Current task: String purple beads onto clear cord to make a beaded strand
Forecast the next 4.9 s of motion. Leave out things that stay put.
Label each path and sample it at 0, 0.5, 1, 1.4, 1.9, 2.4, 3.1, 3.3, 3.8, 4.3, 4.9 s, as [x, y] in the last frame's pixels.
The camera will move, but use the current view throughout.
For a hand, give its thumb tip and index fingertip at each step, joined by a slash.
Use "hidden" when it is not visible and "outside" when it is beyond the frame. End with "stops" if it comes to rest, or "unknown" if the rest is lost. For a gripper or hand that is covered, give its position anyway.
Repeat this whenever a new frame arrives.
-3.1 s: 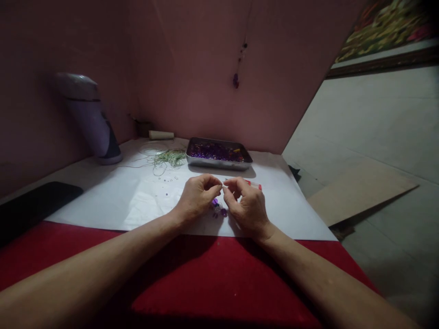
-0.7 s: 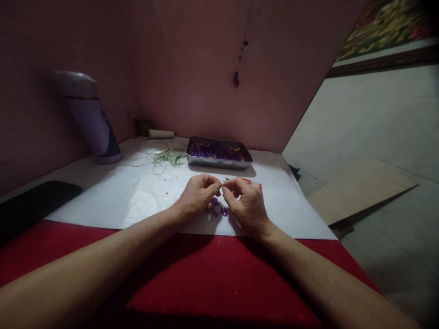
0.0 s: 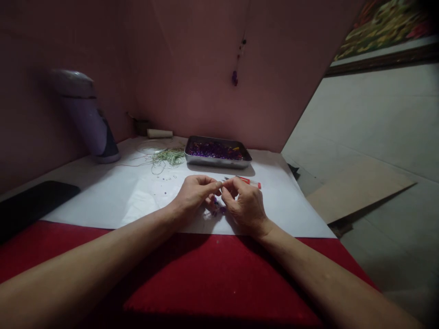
left hand: [224, 184]/[219, 191] [218, 187]/[218, 190] [219, 184]/[216, 187] [218, 183]/[213, 178] [215, 179]/[207, 173] [214, 181]/[206, 173] [214, 183]/[207, 172] [213, 179]/[211, 175] [218, 184]/[212, 179] [219, 183]/[215, 180] [220, 182]/[217, 184]
right hand: [225, 189]/[223, 191] [223, 189]/[222, 193] [223, 190]/[223, 194] [223, 189]/[218, 191] [211, 188]/[212, 194] [211, 188]/[212, 190] [213, 185]/[215, 190] [214, 183]/[216, 188] [216, 182]/[219, 187] stops

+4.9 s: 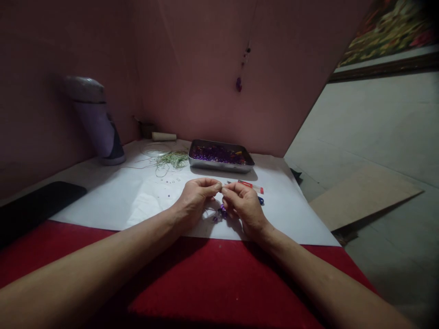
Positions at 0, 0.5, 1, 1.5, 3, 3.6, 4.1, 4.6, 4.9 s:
left hand: [224, 187]/[221, 189] [225, 188]/[222, 189] [224, 188]/[220, 189] [231, 192]/[227, 194] [229, 188]/[227, 196] [229, 188]/[226, 192] [223, 185]/[221, 185] [209, 195]/[210, 194] [198, 213]/[200, 211]
right hand: [221, 188]/[223, 194] [221, 188]/[223, 195] [227, 186]/[225, 190] [231, 184]/[229, 186] [231, 183]/[230, 186] [234, 181]/[232, 185] [222, 190]/[223, 184] [226, 191]/[226, 197] [226, 192]/[225, 197]

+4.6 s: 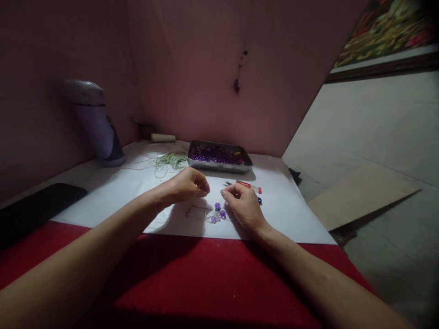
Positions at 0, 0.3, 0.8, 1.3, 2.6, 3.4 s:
purple beaded strand: [218, 209] [218, 209] [217, 209] [218, 208] [215, 173] [235, 125]
left hand: [208, 195]/[209, 195] [197, 213]/[198, 211] [199, 204]/[203, 204] [211, 199]/[213, 196] unknown
right hand: [224, 191]/[224, 197] [224, 192]/[223, 197] [225, 190]/[224, 193] [223, 190]/[222, 195] [232, 136]/[225, 151] [238, 78]/[235, 99]

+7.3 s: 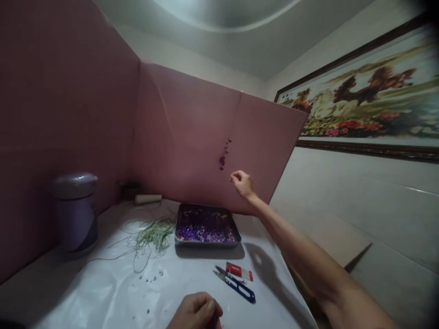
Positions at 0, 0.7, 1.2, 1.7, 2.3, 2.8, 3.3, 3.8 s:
thin pale green cord: hidden hidden hidden [159, 242] [147, 245] [143, 239] [151, 246] [151, 233]
right hand: [233, 176]/[231, 178] [210, 300]/[207, 308] [207, 309]/[205, 318] [207, 309]/[206, 320] [207, 310]/[205, 322] [207, 310]/[205, 322] [206, 310]/[204, 323] [186, 311]/[187, 322]

